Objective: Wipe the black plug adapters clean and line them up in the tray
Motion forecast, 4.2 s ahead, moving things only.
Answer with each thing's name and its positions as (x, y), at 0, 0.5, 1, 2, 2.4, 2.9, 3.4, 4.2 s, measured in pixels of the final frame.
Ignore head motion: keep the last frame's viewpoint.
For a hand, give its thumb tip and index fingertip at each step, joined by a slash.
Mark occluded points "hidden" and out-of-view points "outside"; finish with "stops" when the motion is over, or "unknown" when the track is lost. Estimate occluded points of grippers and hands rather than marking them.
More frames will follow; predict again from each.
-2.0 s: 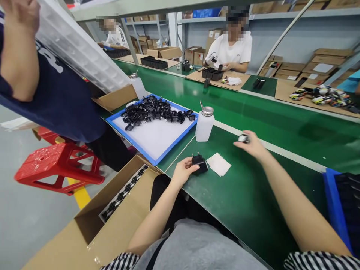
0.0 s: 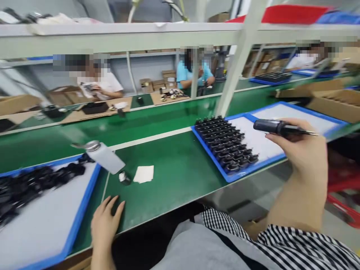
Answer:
black plug adapter: (276, 127) (249, 144) hidden hidden hidden hidden hidden hidden
black adapter housing with white insert: (124, 178) (124, 178) (124, 178) (125, 181) (125, 181) (131, 191) stops
black adapter cover with prongs: hidden hidden hidden hidden hidden hidden (54, 188) (98, 180)
white wiping cloth: (144, 174) (144, 174) (144, 174) (131, 163) (132, 190) (147, 177) (147, 179) (148, 182)
left hand: (121, 202)/(116, 197) (120, 201)/(116, 197) (120, 204)/(116, 199) (128, 183)/(126, 183) (127, 185)/(126, 182) (102, 203)/(102, 188) (60, 187)/(56, 187) (87, 190)/(91, 186)
right hand: (266, 134)/(276, 121) (246, 147)/(242, 137) (186, 151)/(183, 139) (130, 165)/(128, 163) (131, 189)/(125, 189) (139, 163)/(140, 160) (150, 177)/(151, 176) (107, 171)/(109, 177)

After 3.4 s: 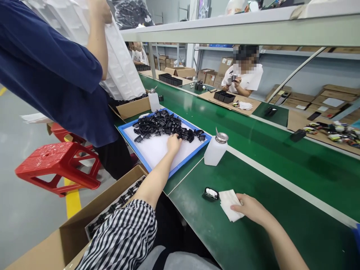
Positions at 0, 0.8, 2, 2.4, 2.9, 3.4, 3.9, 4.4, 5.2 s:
black adapter cover with prongs: (178, 137) (212, 170) (211, 193) (212, 193) (215, 194) (216, 191) (212, 194) stops
white wiping cloth: (231, 205) (234, 213) (234, 213) (234, 213) (234, 213) (234, 213) (234, 213) (245, 167) hidden
left hand: (180, 139)/(178, 136) (201, 169)/(205, 168) (211, 201)/(211, 188) (211, 199)/(211, 188) (211, 203)/(208, 196) (211, 205)/(211, 196) (214, 198)/(214, 188) (211, 197)/(210, 184) (214, 201)/(209, 188)
right hand: (234, 205)/(234, 205) (224, 172)/(215, 173) (214, 196)/(210, 187) (214, 196)/(209, 187) (216, 198)/(210, 195) (217, 198)/(210, 196) (231, 186)/(225, 179) (244, 161)/(243, 159) (221, 138)/(216, 130)

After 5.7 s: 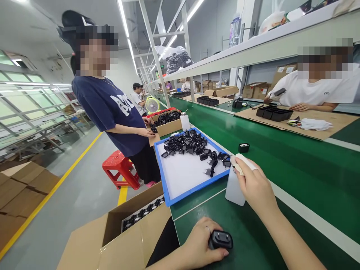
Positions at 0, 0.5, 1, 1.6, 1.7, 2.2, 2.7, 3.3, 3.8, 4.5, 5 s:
black adapter housing with white insert: (244, 148) (244, 148) (244, 148) (244, 148) (244, 148) (244, 148) (310, 177) (198, 172) (219, 207) stops
black adapter cover with prongs: hidden hidden hidden hidden hidden hidden hidden (170, 174) (170, 174) (171, 174) (184, 190)
left hand: (226, 256)/(224, 233) (225, 255)/(224, 233) (226, 256)/(224, 233) (200, 209)/(210, 198) (211, 166)/(214, 162) (290, 190)/(303, 188) (307, 201)/(324, 190) (198, 190)/(202, 174) (206, 216)/(206, 215) (170, 177)/(172, 175) (187, 194)/(188, 186)

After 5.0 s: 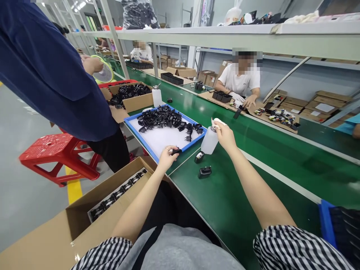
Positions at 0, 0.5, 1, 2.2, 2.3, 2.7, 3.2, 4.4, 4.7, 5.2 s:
black adapter cover with prongs: (175, 151) (191, 149) (193, 155) (199, 152) (200, 154) (200, 156) stops
left hand: (179, 153)/(177, 148) (188, 148)/(187, 148) (197, 157)/(195, 153) (202, 154)/(200, 150) (204, 156)/(202, 152) (204, 159)/(204, 154) stops

